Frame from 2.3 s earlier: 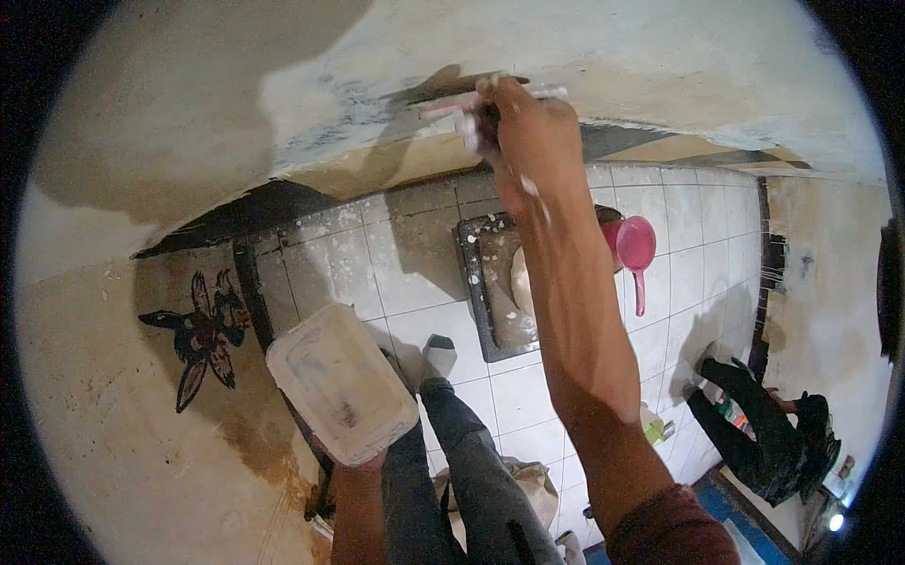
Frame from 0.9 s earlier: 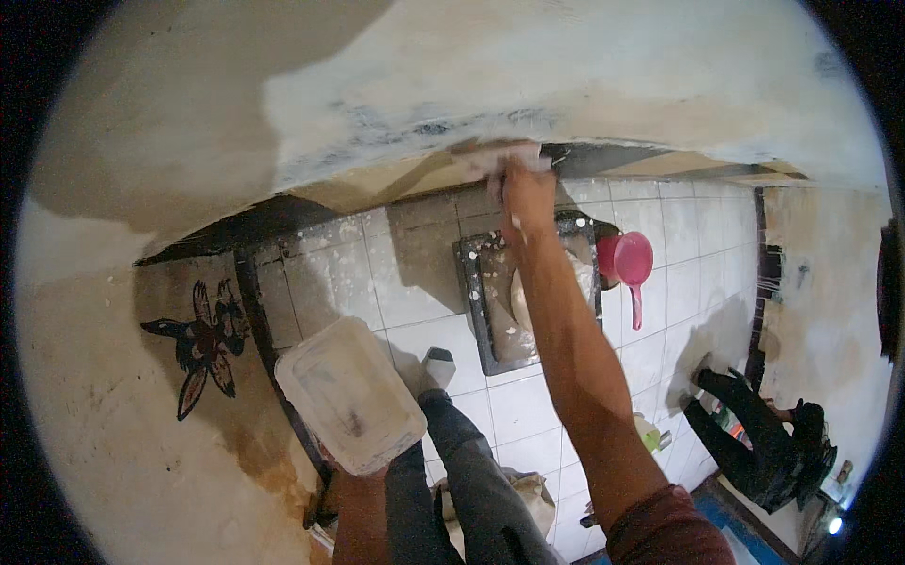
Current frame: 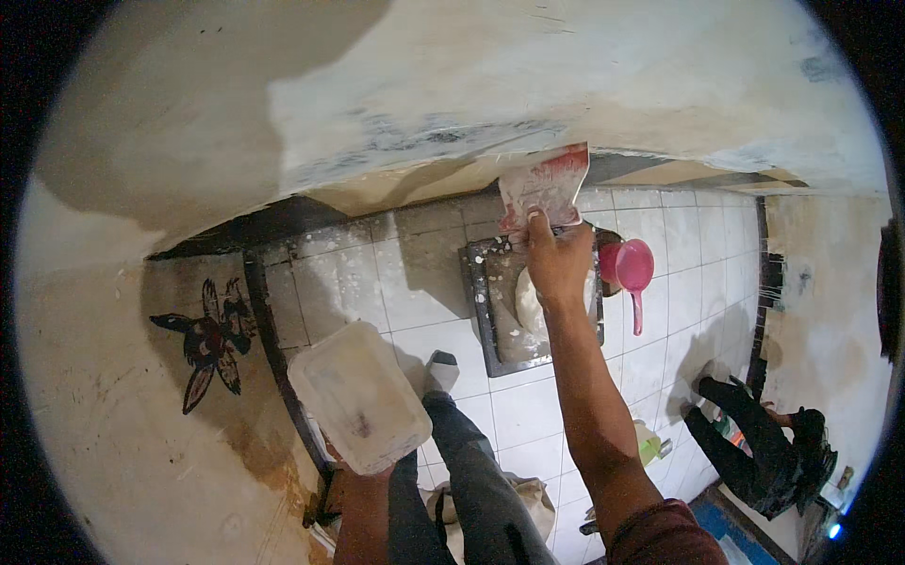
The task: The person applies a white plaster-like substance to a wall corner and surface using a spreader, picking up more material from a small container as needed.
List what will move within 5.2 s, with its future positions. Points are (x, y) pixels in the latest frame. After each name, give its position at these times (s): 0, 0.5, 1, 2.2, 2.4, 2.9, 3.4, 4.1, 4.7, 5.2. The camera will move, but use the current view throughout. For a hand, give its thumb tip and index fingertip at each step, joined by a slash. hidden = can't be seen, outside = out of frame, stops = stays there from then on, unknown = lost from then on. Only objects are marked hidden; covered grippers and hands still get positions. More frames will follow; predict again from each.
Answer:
red plastic spreader: (544, 186) (530, 145) (346, 213) (556, 140) (355, 143) (545, 162) (252, 231) (318, 194) (313, 179) (369, 166)
translucent rectangular plaster container: (359, 397) (310, 422) (277, 433) (284, 429) (282, 431) stops
left hand: (324, 419)/(342, 382) (282, 438)/(298, 407) (257, 447)/(273, 422) (261, 441)/(277, 420) (259, 445)/(275, 423) (261, 448)/(275, 427) stops
right hand: (543, 211)/(532, 209) (492, 163)/(515, 160) (333, 250)/(338, 238) (523, 160)/(548, 156) (320, 184)/(350, 168) (500, 178)/(528, 182) (241, 261)/(258, 255) (334, 189)/(329, 187) (339, 169)/(333, 173) (387, 160)/(386, 164)

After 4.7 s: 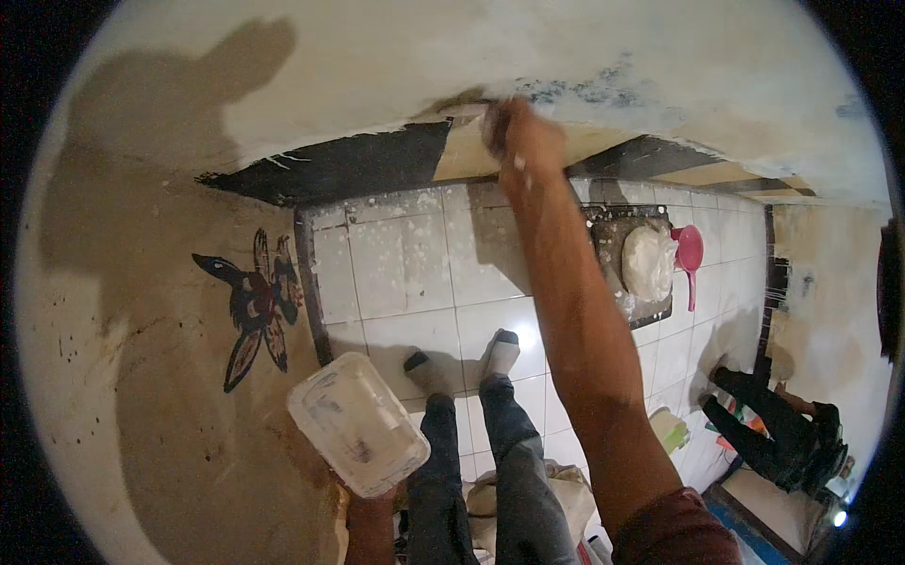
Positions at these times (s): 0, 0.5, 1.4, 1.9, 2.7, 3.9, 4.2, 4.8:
red plastic spreader: (478, 110) (540, 113) (605, 176) (633, 170) (656, 113) (450, 115) (489, 182) (540, 83)
translucent rectangular plaster container: (358, 424) (365, 418) (423, 404) (466, 381) (491, 363) (387, 415) (368, 425) (375, 416)
left hand: (336, 445)/(351, 419) (343, 440)/(358, 415) (389, 428)/(404, 401) (436, 403)/(451, 376) (459, 381)/(480, 342) (360, 437)/(384, 402) (337, 447)/(359, 414) (343, 434)/(367, 401)
right hand: (518, 105)/(501, 109) (562, 111)/(557, 114) (618, 176)/(608, 181) (642, 179)/(632, 174) (669, 115)/(661, 125) (416, 144)/(442, 127) (499, 213)/(496, 202) (579, 85)/(568, 84)

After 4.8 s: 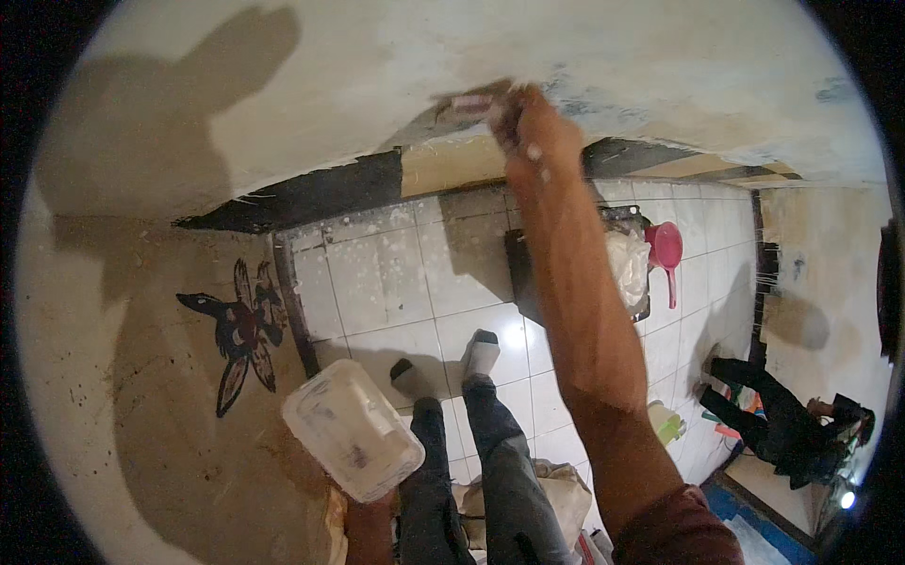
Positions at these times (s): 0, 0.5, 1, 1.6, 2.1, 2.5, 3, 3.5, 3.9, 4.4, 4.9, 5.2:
red plastic spreader: (481, 102) (509, 215) (379, 187) (546, 125) (464, 158) (619, 136) (540, 212) (466, 166) (515, 165) (578, 124) (582, 103) (566, 175)
translucent rectangular plaster container: (352, 431) (352, 429) (362, 431) (392, 422) (412, 408) (417, 406) (403, 414) (389, 426) (376, 433) (395, 420) (417, 406) (434, 398)
left hand: (324, 448)/(345, 417) (326, 450)/(345, 420) (337, 453)/(355, 423) (376, 438)/(393, 409) (389, 423)/(411, 390) (396, 424)/(414, 390) (385, 435)/(404, 400) (367, 444)/(384, 414) (357, 452)/(370, 420) (371, 449)/(388, 413) (395, 429)/(410, 392) (412, 418)/(425, 380)
right hand: (522, 99)/(511, 99) (527, 244)/(531, 234) (426, 257)/(411, 244) (558, 173)/(544, 157) (498, 238)/(472, 220) (624, 176)/(611, 160) (544, 254)/(540, 239) (498, 162)/(497, 165) (551, 175)/(554, 178) (607, 153)/(595, 150) (619, 108)/(611, 110) (592, 170)/(592, 174)

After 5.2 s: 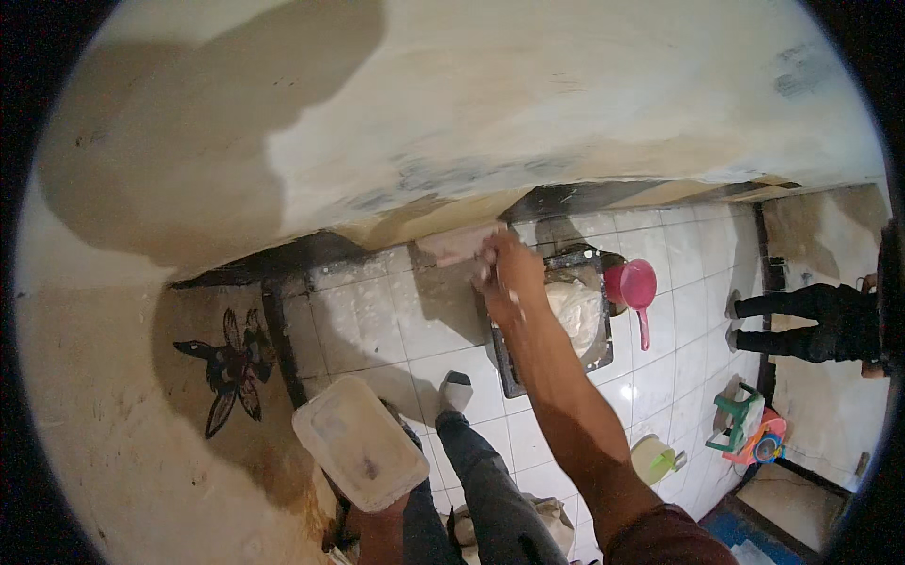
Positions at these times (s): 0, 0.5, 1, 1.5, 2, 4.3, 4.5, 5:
red plastic spreader: (462, 244) (492, 250) (555, 212) (561, 178) (288, 280) (338, 281) (480, 229) (358, 275)
translucent rectangular plaster container: (359, 442) (357, 444) (363, 439) (327, 457) (304, 481) (306, 483) (314, 483) (303, 481)
left hand: (337, 457)/(353, 427) (324, 462)/(350, 425) (332, 454)/(360, 418) (308, 473)/(329, 448) (289, 492)/(310, 470) (290, 496)/(310, 474) (294, 497)/(313, 477) (286, 494)/(307, 473)
right hand: (492, 235)/(491, 239) (532, 239)/(531, 244) (581, 234)/(569, 235) (536, 199)/(551, 195) (278, 308)/(297, 280) (317, 289)/(335, 276) (441, 242)/(462, 250) (348, 301)/(359, 294)

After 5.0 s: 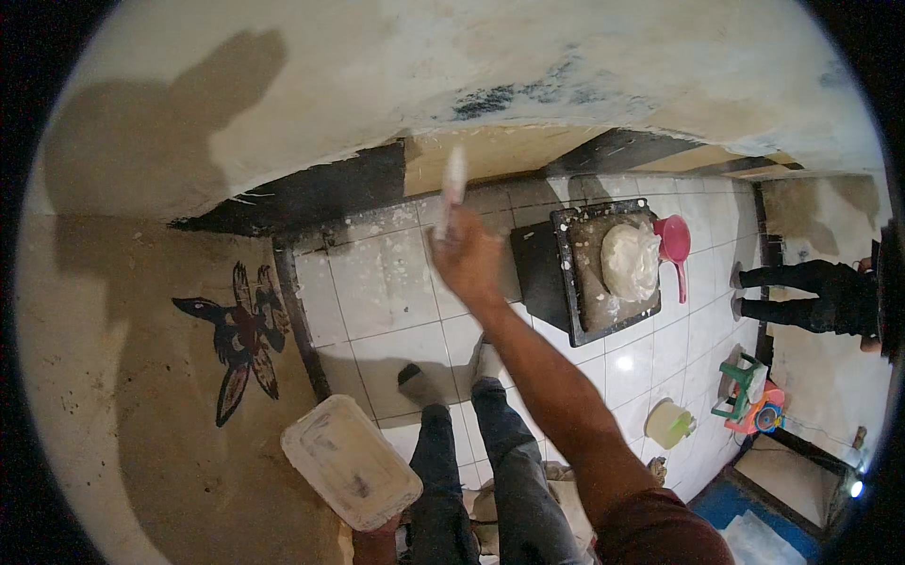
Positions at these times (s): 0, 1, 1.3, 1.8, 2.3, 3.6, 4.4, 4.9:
red plastic spreader: (452, 191) (552, 133) (663, 139) (555, 163) (447, 155) (410, 141) (546, 108) (527, 133)
translucent rectangular plaster container: (351, 463) (349, 465) (348, 461) (356, 460) (361, 454) (407, 452) (431, 436) (434, 434)
left hand: (330, 482)/(354, 452) (338, 481)/(359, 452) (332, 477)/(358, 447) (333, 478)/(359, 445) (336, 477)/(360, 443) (382, 472)/(400, 432) (404, 460)/(440, 416) (409, 463)/(442, 416)
right hand: (436, 222)/(450, 213) (571, 170)/(549, 148) (635, 155)/(640, 152) (529, 184)/(536, 189) (427, 170)/(435, 168) (457, 170)/(448, 155) (552, 158)/(541, 132) (572, 191)/(557, 171)

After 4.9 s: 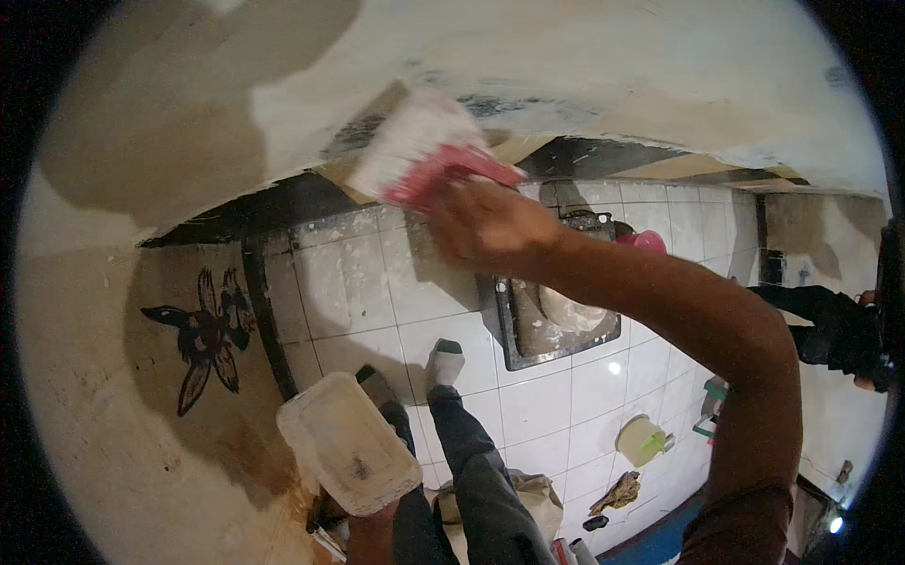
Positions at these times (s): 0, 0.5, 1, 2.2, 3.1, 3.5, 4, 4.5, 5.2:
red plastic spreader: (427, 155) (646, 172) (425, 163) (335, 143) (462, 145) (440, 268) (366, 364) (388, 353) (441, 264)
translucent rectangular plaster container: (349, 444) (351, 446) (355, 437) (350, 440) (319, 417) (306, 361) (314, 348) (330, 367) (295, 290)
left hand: (322, 467)/(360, 428) (325, 466)/(358, 432) (327, 458)/(358, 419) (324, 452)/(348, 423) (291, 437)/(310, 409) (261, 381)/(290, 345) (259, 352)/(298, 322) (286, 358)/(331, 337) (236, 320)/(268, 276)
right hand: (481, 217)/(459, 197) (634, 213)/(632, 202) (424, 211)/(427, 204) (308, 168)/(336, 156) (451, 144)/(464, 141) (436, 300)/(448, 271) (389, 390)/(385, 370) (426, 361)/(422, 345) (470, 287)/(471, 258)

